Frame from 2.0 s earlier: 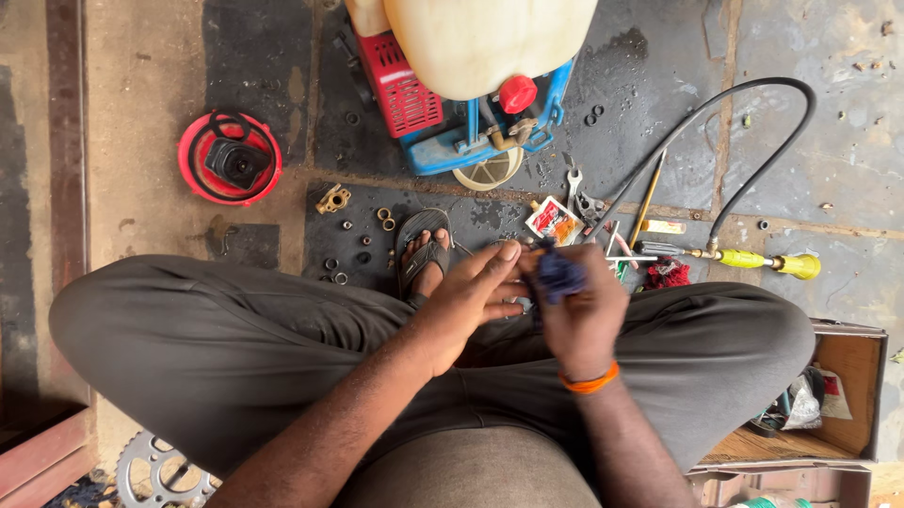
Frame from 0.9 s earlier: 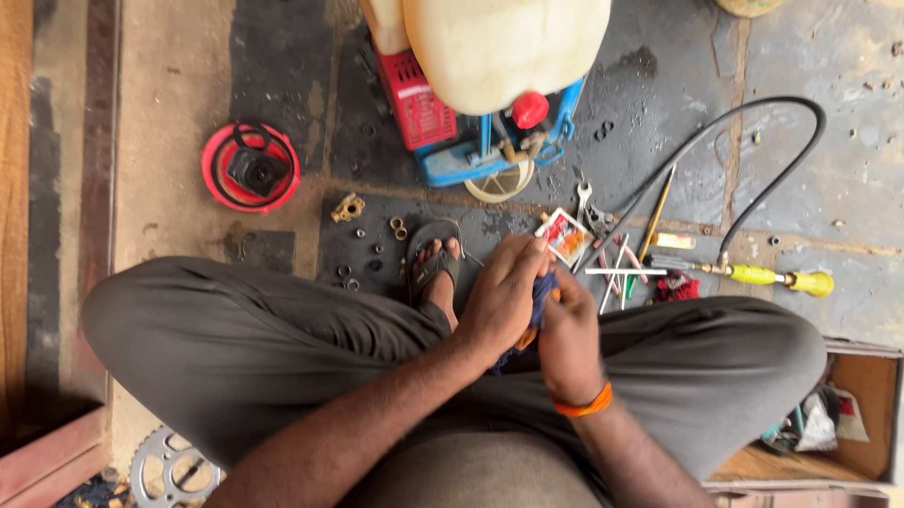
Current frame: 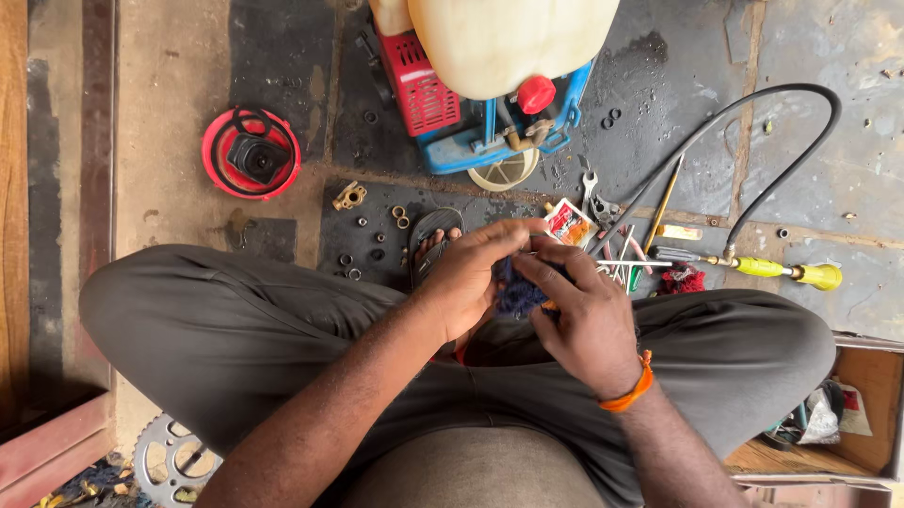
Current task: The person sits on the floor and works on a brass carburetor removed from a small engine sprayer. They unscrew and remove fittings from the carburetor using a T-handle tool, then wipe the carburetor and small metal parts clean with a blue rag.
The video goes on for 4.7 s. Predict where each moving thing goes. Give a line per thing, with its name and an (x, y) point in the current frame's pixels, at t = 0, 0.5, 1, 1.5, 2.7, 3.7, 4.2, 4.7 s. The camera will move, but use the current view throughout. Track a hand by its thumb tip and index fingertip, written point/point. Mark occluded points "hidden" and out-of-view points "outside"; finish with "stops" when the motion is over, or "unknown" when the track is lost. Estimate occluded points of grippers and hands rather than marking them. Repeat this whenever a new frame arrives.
blue and orange rag: (518, 288) (561, 255) (638, 238) (626, 226) (620, 236) (596, 249) (566, 275) (574, 257)
small flat metal gasket plate: hidden (539, 283) (403, 241) (323, 217) (326, 224) stops
small brass ring: (403, 223) (403, 223) (403, 223) (403, 223) (403, 223) (491, 179) (547, 262) (571, 260)
left hand: (513, 221)/(542, 223) (549, 246)/(552, 287) (324, 152)/(323, 151) (319, 217)/(323, 231) (398, 215)/(383, 220) (467, 180)/(482, 188) (534, 260)/(546, 269) (544, 254)/(559, 263)
right hand: (544, 313)/(526, 265) (556, 262)/(551, 225) (652, 216)/(641, 213) (634, 203)/(629, 204) (622, 214)/(617, 204) (631, 221)/(593, 213) (548, 279)/(543, 246) (585, 253)/(572, 231)

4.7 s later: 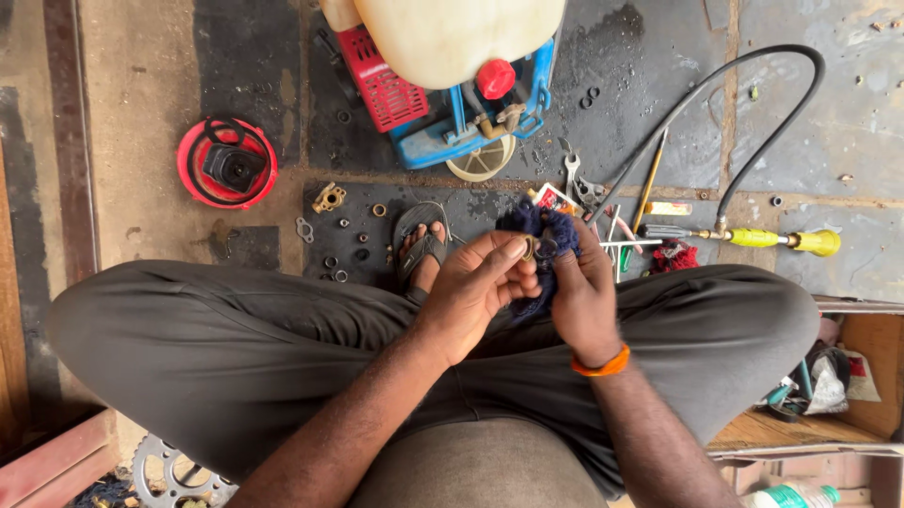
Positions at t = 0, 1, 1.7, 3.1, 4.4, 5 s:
blue and orange rag: (544, 243) (544, 278) (559, 266) (548, 263) (517, 259) (562, 261)
left hand: (510, 242)/(528, 251) (518, 253)/(515, 238) (525, 252)/(527, 260) (524, 251)/(522, 260) (500, 237)/(492, 247) (491, 233)/(484, 249)
right hand: (554, 238)/(540, 216) (561, 225)/(520, 243) (546, 245)/(535, 247) (538, 256)/(539, 265) (514, 270)/(511, 249) (570, 253)/(561, 233)

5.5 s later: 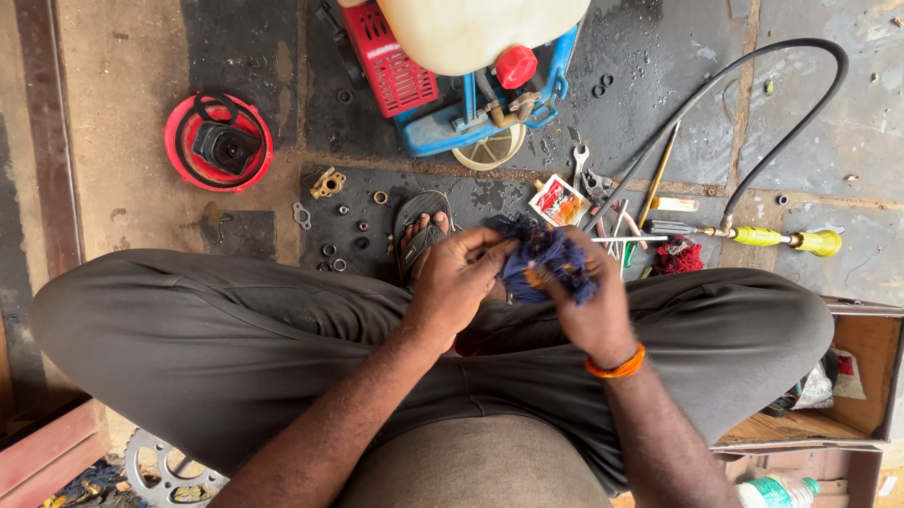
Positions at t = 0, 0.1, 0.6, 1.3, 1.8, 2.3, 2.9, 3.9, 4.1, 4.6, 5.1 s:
blue and orange rag: (541, 260) (553, 257) (540, 246) (551, 244) (587, 247) (550, 265) (577, 235) (571, 241) (508, 243) (593, 239) (564, 236)
small brass ring: hidden hidden hidden hidden (515, 246) (498, 223) hidden hidden (320, 224) stops
small brass ring: (380, 198) (380, 198) (380, 198) (380, 198) (380, 198) (380, 198) (380, 198) (454, 204) hidden hidden hidden
left hand: (509, 247)/(513, 254) (523, 255)/(531, 259) (520, 246)/(527, 259) (525, 257)/(529, 254) (508, 246)/(514, 238) (491, 221)/(498, 225) (326, 214)/(319, 223) (416, 162)/(475, 183) (469, 180)/(523, 205) (565, 245)/(546, 195) (541, 190)/(523, 161)
right hand: (536, 274)/(540, 257) (545, 260)/(545, 245) (525, 272)/(524, 253) (539, 248)/(529, 263) (589, 240)/(583, 222) (534, 256)/(537, 243) (572, 223)/(570, 207) (585, 227)/(576, 222) (520, 278)/(529, 224) (583, 226)/(563, 230) (544, 250)/(539, 222)

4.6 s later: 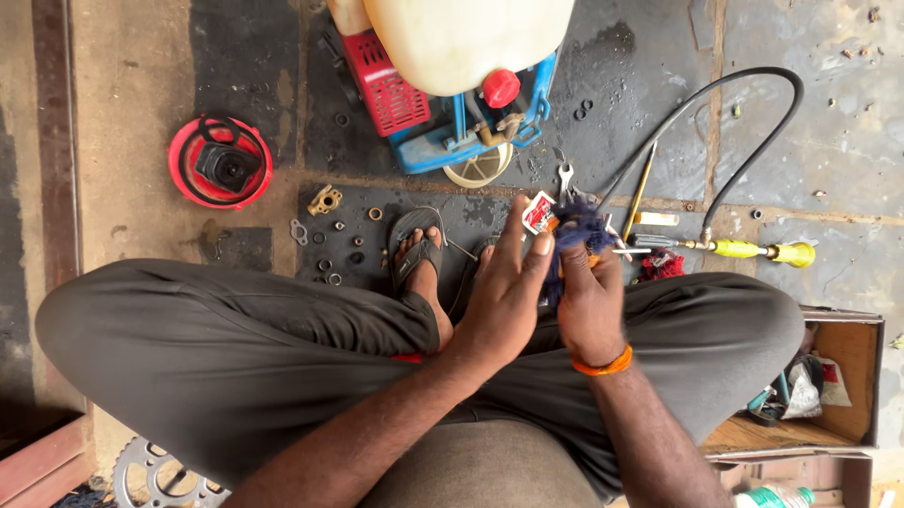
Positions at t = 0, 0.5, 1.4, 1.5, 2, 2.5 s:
blue and orange rag: (576, 243) (549, 240) (536, 243) (543, 243) (481, 200) (446, 178)
left hand: (549, 243)/(531, 201) (526, 196)/(510, 172) (508, 234)/(518, 256) (511, 239)/(523, 254) (474, 197)/(485, 208) (434, 191)/(439, 184)
right hand: (567, 230)/(549, 235) (531, 254)/(526, 228) (526, 241)/(533, 241) (528, 245)/(524, 239) (523, 265)/(550, 244) outside/(390, 452)

